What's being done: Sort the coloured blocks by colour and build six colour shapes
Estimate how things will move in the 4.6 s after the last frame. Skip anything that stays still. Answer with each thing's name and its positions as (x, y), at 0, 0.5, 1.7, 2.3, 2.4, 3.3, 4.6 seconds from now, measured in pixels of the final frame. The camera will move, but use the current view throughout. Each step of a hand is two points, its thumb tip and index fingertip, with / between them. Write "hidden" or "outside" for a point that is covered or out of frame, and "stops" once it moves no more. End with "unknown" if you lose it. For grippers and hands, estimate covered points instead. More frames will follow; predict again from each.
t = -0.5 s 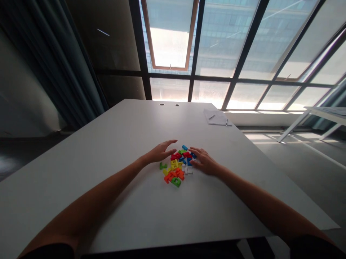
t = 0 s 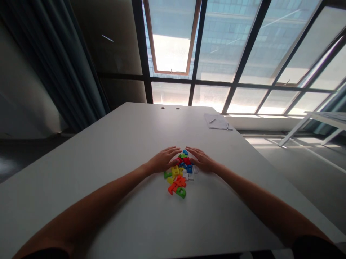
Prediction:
blue block: (185, 153) (198, 149) (200, 132) stops
blue block: hidden (193, 162) (193, 162) (193, 161) (192, 159) (202, 134) (201, 132)
left hand: (178, 160)/(182, 152) (168, 155)/(171, 151) stops
right hand: (187, 159)/(183, 150) (196, 151)/(193, 149) (194, 139)/(196, 132) (194, 161)/(192, 161) (193, 160)/(192, 160) (200, 138)/(203, 130) (197, 142)/(196, 138)

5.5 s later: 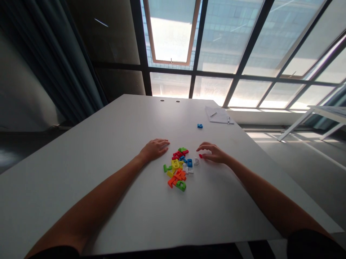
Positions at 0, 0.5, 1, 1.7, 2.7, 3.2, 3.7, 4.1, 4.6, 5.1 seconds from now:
red block: (201, 156) (194, 147) (194, 147) (169, 138) (165, 124) stops
red block: hidden hidden hidden hidden (180, 155) (180, 155) (175, 148) (163, 131) (162, 127) hidden
left hand: (167, 148)/(170, 145) (167, 148)/(169, 144) (168, 148)/(172, 146) (172, 147)/(173, 140) (170, 132)/(166, 123) (171, 141)/(172, 131) (169, 151)/(176, 148) (161, 134)/(163, 132) (162, 127)/(162, 124) (164, 127)/(168, 123)
right hand: (199, 154)/(196, 152) (201, 145)/(199, 143) (191, 147)/(188, 137) (191, 150)/(185, 147) stops

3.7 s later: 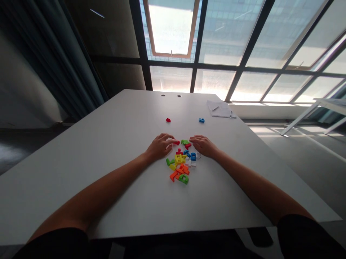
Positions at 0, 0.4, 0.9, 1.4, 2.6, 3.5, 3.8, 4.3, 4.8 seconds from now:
red block: (176, 142) (164, 126) (164, 122) hidden (167, 120) stops
red block: (188, 146) (188, 146) (188, 146) (188, 146) (188, 146) (188, 146) (189, 146) (189, 134) (176, 129)
left hand: (171, 145)/(178, 142) (163, 129)/(165, 127) (164, 122)/(164, 118) (166, 122)/(169, 118) (169, 123)/(169, 116) (166, 123)/(166, 115) (168, 134)/(172, 128) (172, 140)/(177, 136) (176, 138)/(178, 131)
right hand: (193, 144)/(187, 142) (193, 144)/(188, 142) (193, 145)/(187, 142) (193, 145)/(187, 142) (192, 145)/(187, 142) (193, 145)/(187, 142) (194, 146)/(188, 146) (194, 138)/(188, 134) (188, 135)/(181, 130)

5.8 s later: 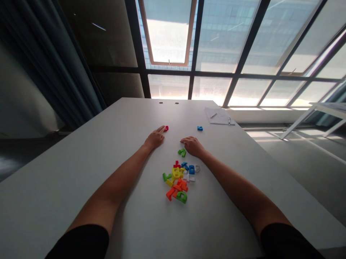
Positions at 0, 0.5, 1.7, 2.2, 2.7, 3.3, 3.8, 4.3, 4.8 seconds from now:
red block: (177, 165) (177, 165) (177, 165) (177, 165) (177, 165) (177, 165) (177, 165) (177, 165) (177, 138)
green block: (183, 153) (183, 153) (159, 142) (160, 142) (162, 142) stops
green block: (180, 152) (180, 152) (182, 153) (183, 151) (174, 141) (165, 142) (165, 142) hidden hidden
left hand: (163, 135)/(166, 128) (164, 148)/(169, 144) (158, 144)/(161, 142) (158, 145)/(163, 141) (159, 144)/(164, 140) (163, 144)/(165, 140) (162, 143)/(165, 138) (162, 144)/(166, 142) (162, 144)/(167, 142)
right hand: (186, 144)/(179, 143) (187, 150)/(180, 151) (182, 154)/(178, 153) (183, 152)/(179, 151) (175, 144)/(172, 143) (167, 142)/(163, 142) (168, 144)/(162, 141) (179, 161)/(176, 163) (180, 139)/(178, 138)

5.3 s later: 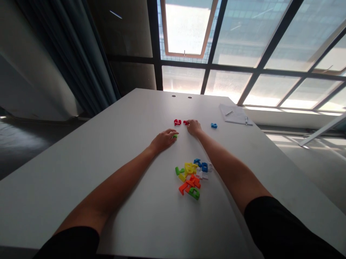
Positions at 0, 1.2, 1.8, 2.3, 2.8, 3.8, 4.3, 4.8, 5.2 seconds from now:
blue block: (198, 162) (198, 162) (205, 150) (223, 130) (218, 125) (216, 125) (216, 125) (216, 125) hidden
blue block: (204, 167) (204, 167) (204, 167) (204, 167) (204, 167) (205, 166) (210, 143) (214, 129) (215, 128)
left hand: (175, 138)/(179, 134) (173, 136)/(174, 133) (173, 143)/(171, 144) stops

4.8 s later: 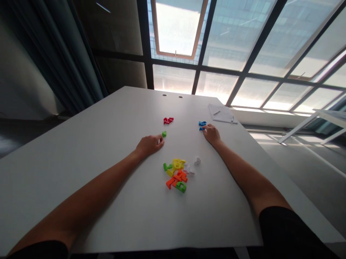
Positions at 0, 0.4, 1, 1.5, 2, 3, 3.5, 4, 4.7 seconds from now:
white block: (197, 161) (197, 161) (197, 161) (204, 142) (205, 139) (202, 138) (201, 138) (201, 138) hidden
white block: (191, 172) (191, 172) (191, 172) (191, 172) (191, 172) (205, 144) (206, 141) (205, 139) hidden
right hand: (203, 131)/(201, 129) (204, 129)/(202, 127) (199, 145)/(196, 146) (203, 143)/(201, 141) (208, 141)/(203, 138) (200, 146)/(202, 140) (205, 140)/(203, 140) (203, 139)/(201, 136) (200, 147)/(196, 145)

